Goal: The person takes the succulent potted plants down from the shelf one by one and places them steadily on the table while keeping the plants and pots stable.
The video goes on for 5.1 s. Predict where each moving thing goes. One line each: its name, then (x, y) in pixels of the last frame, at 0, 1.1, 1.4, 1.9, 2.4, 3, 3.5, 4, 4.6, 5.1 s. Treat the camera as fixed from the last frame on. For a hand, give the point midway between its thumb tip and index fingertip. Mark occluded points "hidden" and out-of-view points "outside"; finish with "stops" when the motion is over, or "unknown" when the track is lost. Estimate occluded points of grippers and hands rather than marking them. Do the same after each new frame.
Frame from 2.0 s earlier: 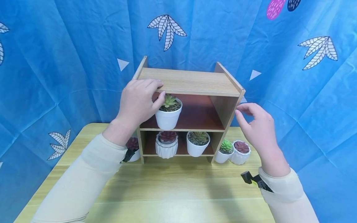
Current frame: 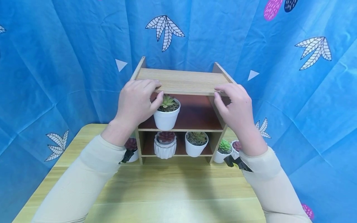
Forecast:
left hand: (158, 88) (159, 88) (158, 88) (159, 88) (158, 87) (159, 87) (158, 89) (158, 92) (158, 102) (161, 110)
right hand: (214, 90) (204, 90) stops

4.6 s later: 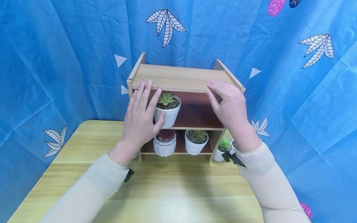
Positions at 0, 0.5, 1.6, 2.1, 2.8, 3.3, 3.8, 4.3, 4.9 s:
left hand: (159, 101) (162, 109) (161, 104) (162, 101) (161, 102) (161, 104) (161, 105) (160, 107) (158, 110)

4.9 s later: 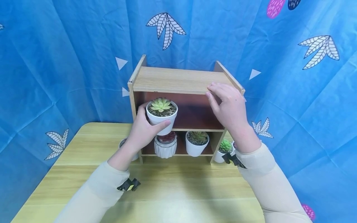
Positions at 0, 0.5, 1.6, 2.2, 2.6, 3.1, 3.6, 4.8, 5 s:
pale green succulent in white pot: (162, 116) (160, 117) (154, 123) (148, 124) (144, 126) (143, 126) (140, 127) (126, 128) (123, 128)
left hand: (157, 111) (155, 112) (149, 119) (144, 120) (141, 121) (139, 122) (135, 122) (121, 125) (118, 125)

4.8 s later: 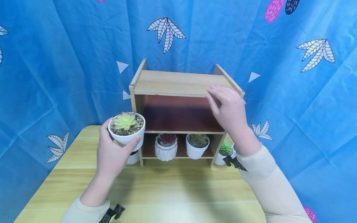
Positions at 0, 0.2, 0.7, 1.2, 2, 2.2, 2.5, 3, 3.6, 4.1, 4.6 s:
pale green succulent in white pot: (127, 131) (124, 131) (120, 131) (116, 130) (111, 131) (109, 132) (109, 133) (109, 135) (108, 137) (107, 138) (107, 140)
left hand: (123, 127) (119, 127) (114, 128) (111, 127) (106, 128) (105, 129) (104, 130) (104, 132) (104, 134) (102, 136) (101, 138)

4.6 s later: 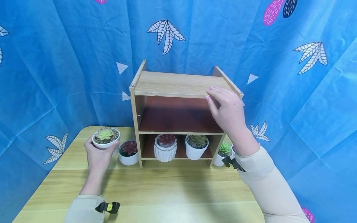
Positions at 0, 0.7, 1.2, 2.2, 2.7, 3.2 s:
pale green succulent in white pot: (107, 141) (107, 144) (107, 145) (107, 149) stops

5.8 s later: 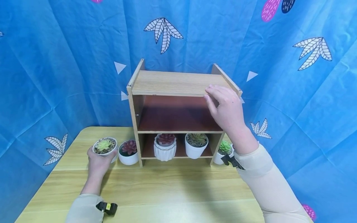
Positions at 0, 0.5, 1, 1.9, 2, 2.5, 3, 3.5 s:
left hand: (100, 149) (98, 149) (97, 148) (95, 147) (96, 145) (97, 139) (100, 132) (103, 126)

